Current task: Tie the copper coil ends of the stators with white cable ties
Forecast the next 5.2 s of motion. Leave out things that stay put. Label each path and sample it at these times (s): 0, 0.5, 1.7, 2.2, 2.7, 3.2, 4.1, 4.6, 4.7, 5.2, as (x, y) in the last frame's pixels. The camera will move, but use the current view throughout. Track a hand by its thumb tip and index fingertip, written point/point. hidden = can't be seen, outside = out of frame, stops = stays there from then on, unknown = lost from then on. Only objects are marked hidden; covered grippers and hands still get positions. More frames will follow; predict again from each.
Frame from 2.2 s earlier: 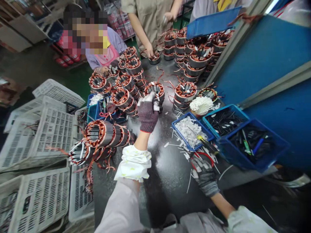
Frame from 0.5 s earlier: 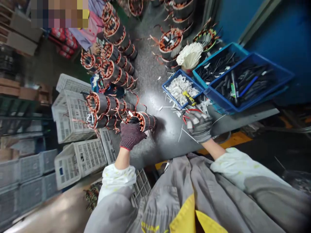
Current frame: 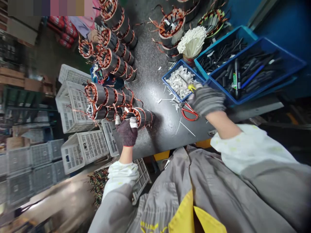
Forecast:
yellow and black screwdriver: (191, 87) (167, 125) (169, 120) (159, 123) (168, 123) (166, 121) (159, 122) (168, 124) (168, 125) (175, 118)
left hand: (131, 122)/(136, 122) (131, 122)/(136, 122) (129, 121)/(131, 124) (140, 126)/(135, 124) (142, 120)/(136, 118) stops
right hand: (189, 92)/(198, 91) (175, 129)/(167, 127) (172, 122)/(165, 117) (161, 125)/(156, 121) (171, 126)/(166, 121) (167, 123)/(163, 120) (160, 121)/(158, 121) (169, 127)/(166, 124) (169, 127)/(166, 124) (174, 117)/(176, 114)

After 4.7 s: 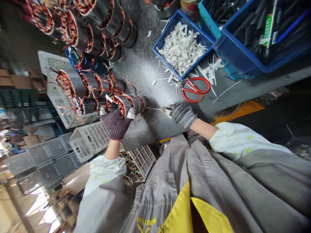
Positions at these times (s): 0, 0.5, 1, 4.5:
copper-wound stator: (120, 106) (116, 107) (124, 116) (115, 121)
copper-wound stator: (129, 105) (127, 107) hidden (133, 110)
yellow and black screwdriver: (164, 111) (173, 102) (185, 57) (185, 57)
left hand: (132, 110)/(127, 107) (132, 112)/(126, 108) (132, 127)/(130, 122) (125, 116)/(122, 114)
right hand: (166, 114)/(163, 110) (171, 102)/(174, 97) (159, 89)/(159, 80) (143, 105)/(139, 104)

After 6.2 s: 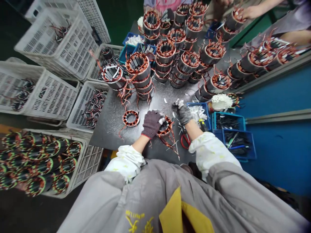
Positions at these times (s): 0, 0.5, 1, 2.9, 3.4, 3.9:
copper-wound stator: (164, 125) (162, 125) (128, 115) stops
copper-wound stator: hidden hidden (161, 126) (164, 128) (162, 127) (125, 111)
left hand: (162, 120)/(161, 116) (169, 132)/(168, 123) (139, 124)/(135, 120) (163, 122)/(161, 121) (167, 138)/(165, 133) (134, 120)/(130, 116)

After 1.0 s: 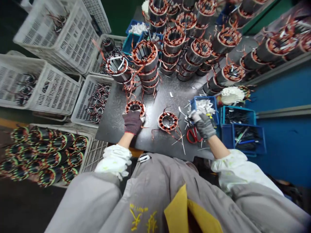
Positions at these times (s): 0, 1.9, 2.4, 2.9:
copper-wound stator: (168, 121) (171, 123) (168, 122) (131, 105)
left hand: (145, 118)/(141, 115) (169, 117)/(167, 116) (174, 133)/(172, 128) (141, 115)/(136, 110)

